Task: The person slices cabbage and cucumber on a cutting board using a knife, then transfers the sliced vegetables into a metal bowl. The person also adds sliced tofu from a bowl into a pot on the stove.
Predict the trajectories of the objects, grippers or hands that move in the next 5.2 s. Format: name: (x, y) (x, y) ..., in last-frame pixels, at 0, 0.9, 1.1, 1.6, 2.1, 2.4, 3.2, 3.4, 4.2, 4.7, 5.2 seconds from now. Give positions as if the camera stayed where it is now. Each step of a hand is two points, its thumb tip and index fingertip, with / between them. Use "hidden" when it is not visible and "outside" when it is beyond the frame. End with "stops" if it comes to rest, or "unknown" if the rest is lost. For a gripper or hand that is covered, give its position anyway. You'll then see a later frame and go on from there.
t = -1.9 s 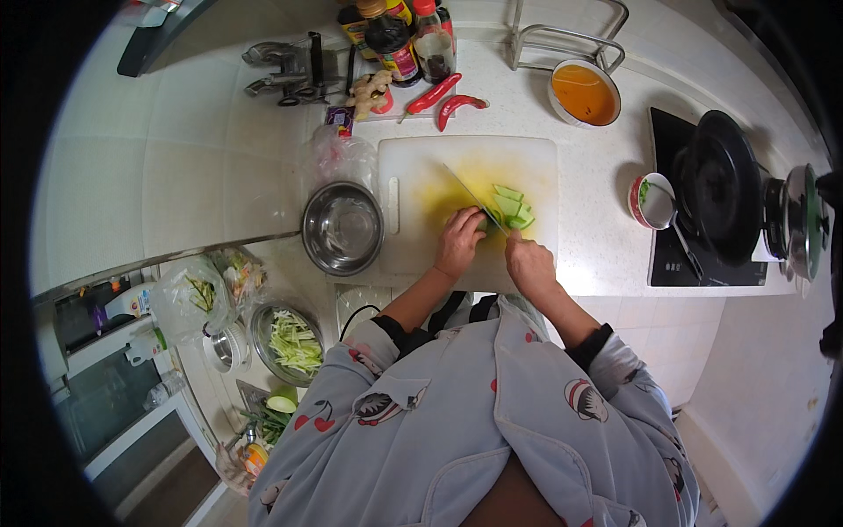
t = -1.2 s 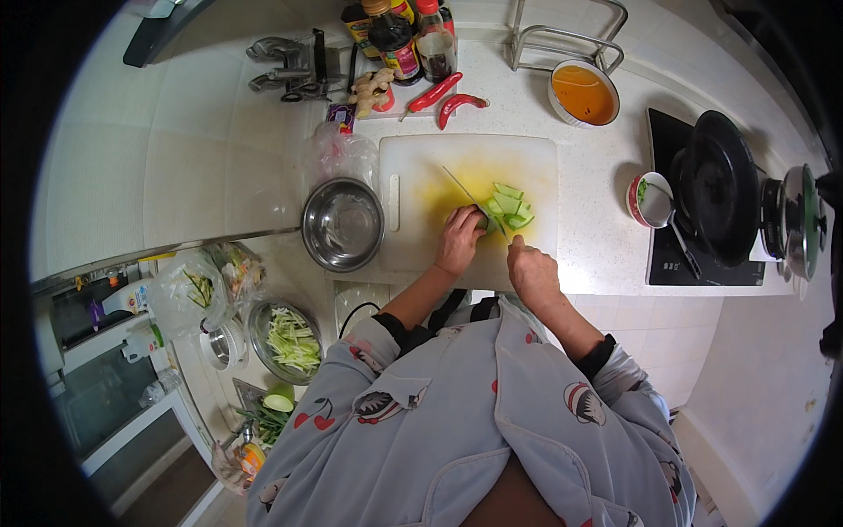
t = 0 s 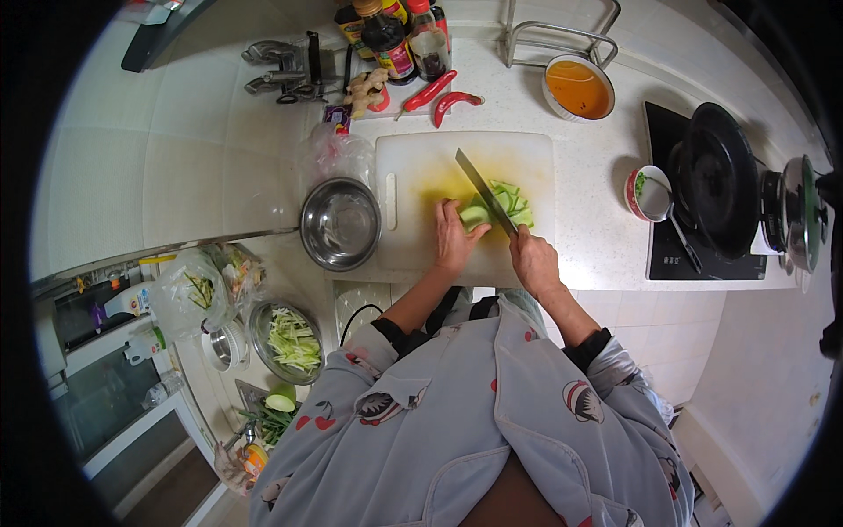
steel cleaver knife: (489, 196) (483, 208) (480, 198) (475, 203) (482, 213) (471, 204) (473, 215) (471, 201) (487, 215) (483, 197) (471, 196)
left hand: (479, 227)/(459, 200) (472, 227)/(478, 215) (471, 227)/(477, 215) (472, 227)/(478, 214) (473, 227)/(474, 215) (473, 226)/(473, 214) (472, 224)/(467, 217) stops
right hand: (514, 237)/(522, 240) (512, 248)/(514, 247) (511, 238)/(514, 237) (507, 243)/(511, 242) (518, 254)/(522, 255) (506, 242)/(508, 237) (516, 253)/(517, 251) (506, 234)/(510, 231) (516, 252)/(524, 255) (507, 233)/(514, 233) (502, 236)/(505, 233)

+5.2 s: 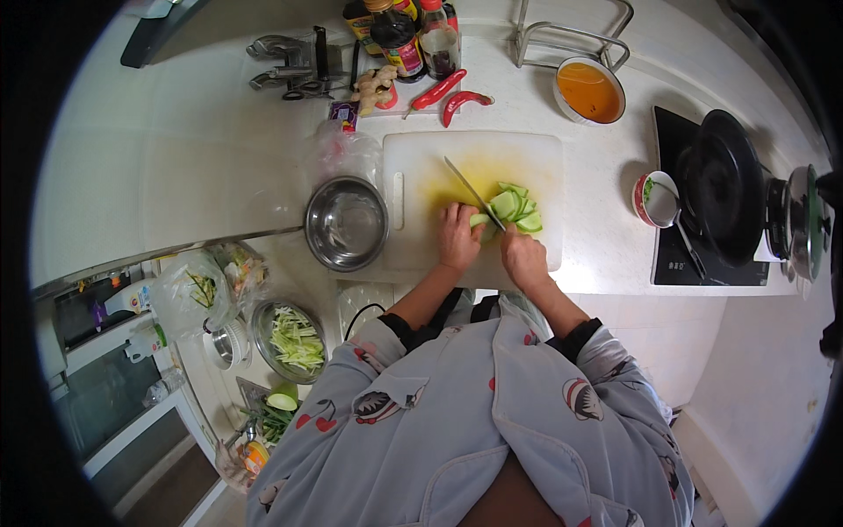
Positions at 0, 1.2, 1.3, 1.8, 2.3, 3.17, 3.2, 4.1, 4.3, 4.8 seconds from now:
steel cleaver knife: (479, 198) (498, 215) (499, 212) (496, 217) (489, 200) (491, 209) (491, 208) (523, 245) (524, 257) (569, 220)
pale green cucumber chunk: (478, 223) (477, 225) (475, 225) (476, 226) (476, 225) (474, 226) (471, 223) (431, 190) stops
left hand: (480, 226)/(474, 213) (473, 225)/(458, 221) (472, 226)/(456, 223) (473, 227)/(455, 223) (472, 226)/(456, 223) (468, 236)/(467, 210) (464, 234)/(463, 209) (505, 214)/(500, 214) (488, 196)/(490, 197) (529, 226)/(513, 179)
right hand: (510, 238)/(512, 235) (524, 256)/(531, 258) (524, 255)/(532, 257) (523, 256)/(531, 255) (514, 237)/(522, 237) (527, 245)/(535, 243) (529, 248)/(537, 245) (537, 265)/(541, 260) (552, 279)/(557, 275) (579, 262)/(583, 267)

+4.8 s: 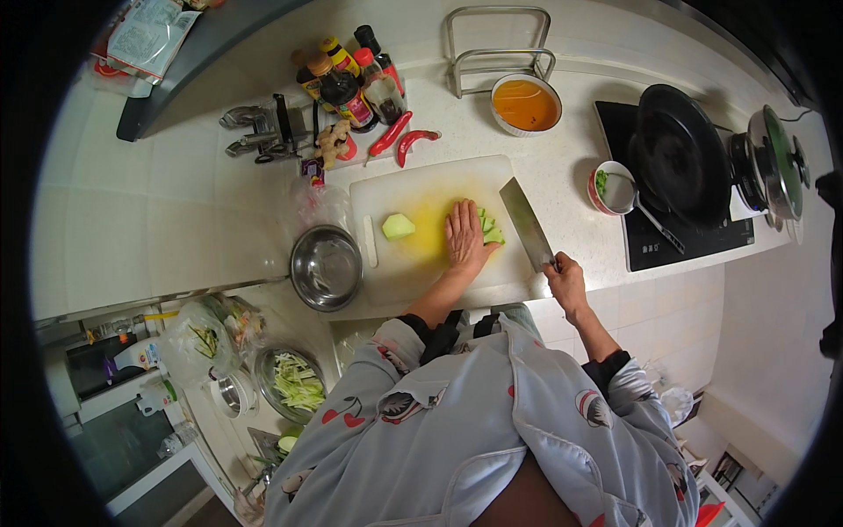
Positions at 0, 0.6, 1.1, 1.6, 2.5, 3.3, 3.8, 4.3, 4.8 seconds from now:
steel cleaver knife: (529, 229) (496, 214) (485, 213) (467, 208) (477, 218) (469, 217) (475, 217) (479, 220) (484, 225)
left hand: (495, 243)/(471, 203) (485, 252)/(481, 219) (478, 243)/(476, 227) stops
right hand: (546, 266)/(553, 271) (524, 241)/(535, 244) (519, 235)/(528, 235) (503, 229)/(512, 228) (520, 239)/(528, 238) (510, 237)/(514, 236) (512, 240)/(520, 240) (516, 246)/(525, 246) (519, 249)/(528, 249)

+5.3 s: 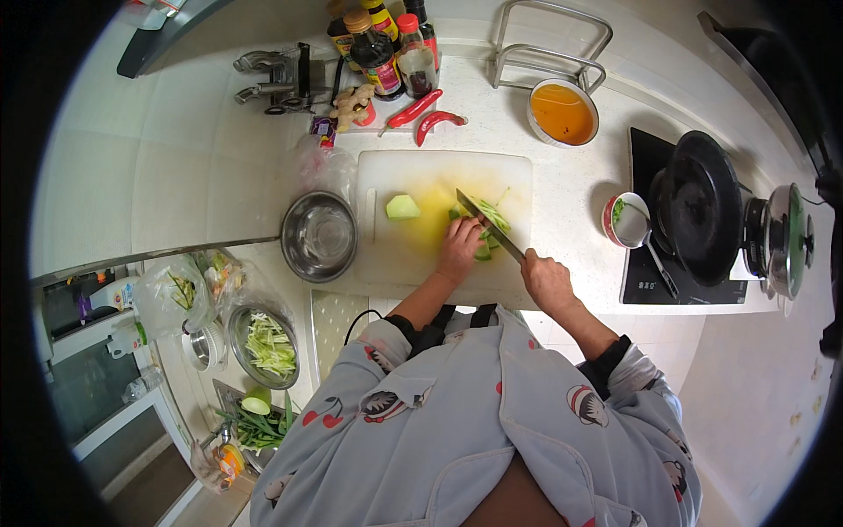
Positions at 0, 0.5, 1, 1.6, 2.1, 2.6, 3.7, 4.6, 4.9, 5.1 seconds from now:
steel cleaver knife: (493, 228) (484, 219) (483, 219) (482, 219) (482, 219) (482, 221) (480, 222) (484, 231) (482, 231) (474, 221)
left hand: (482, 242)/(482, 227) (478, 237)/(477, 224) (444, 219)/(453, 208) (467, 241)/(470, 240) (445, 251)/(454, 244) (463, 244)/(466, 232) (473, 245)/(476, 234) stops
right hand: (521, 262)/(531, 264) (508, 254)/(518, 257) (507, 254)/(516, 258) (508, 255)/(515, 259) (508, 257)/(514, 258) (504, 255)/(514, 258) (504, 258)/(512, 262) (512, 265)/(520, 269) (511, 270)/(515, 272) (498, 255)/(507, 258)

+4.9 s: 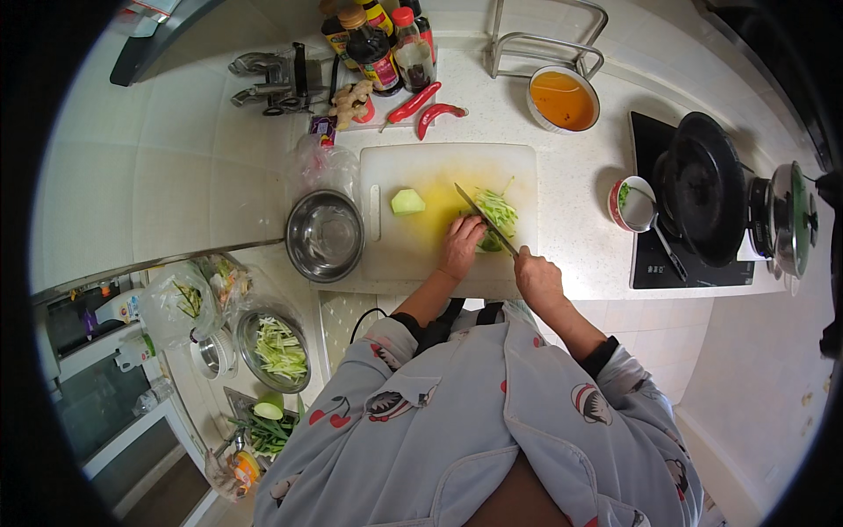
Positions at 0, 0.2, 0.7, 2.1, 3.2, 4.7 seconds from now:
right hand: (520, 260)/(524, 262) (506, 245)/(515, 248) (520, 258)/(529, 262) (520, 267)/(525, 269) (513, 265)/(518, 268) (498, 249)/(507, 252)

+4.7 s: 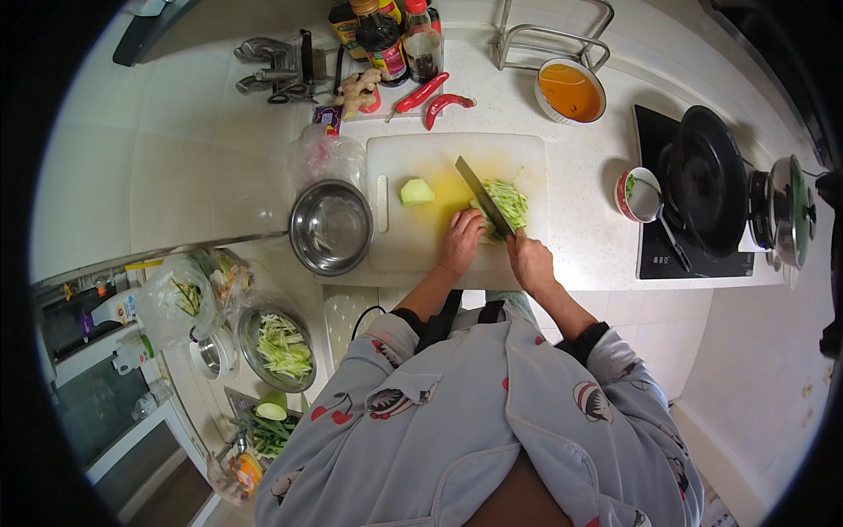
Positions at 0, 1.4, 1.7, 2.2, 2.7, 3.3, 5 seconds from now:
steel cleaver knife: (487, 204) (492, 216) (481, 201) (487, 218) (474, 196) (481, 214) (531, 214)
right hand: (508, 239)/(517, 243) (517, 254)/(523, 258) (502, 237)/(511, 241) (513, 258)/(519, 260) (499, 234)/(504, 236) (506, 249)/(515, 250) (550, 253)/(557, 258)

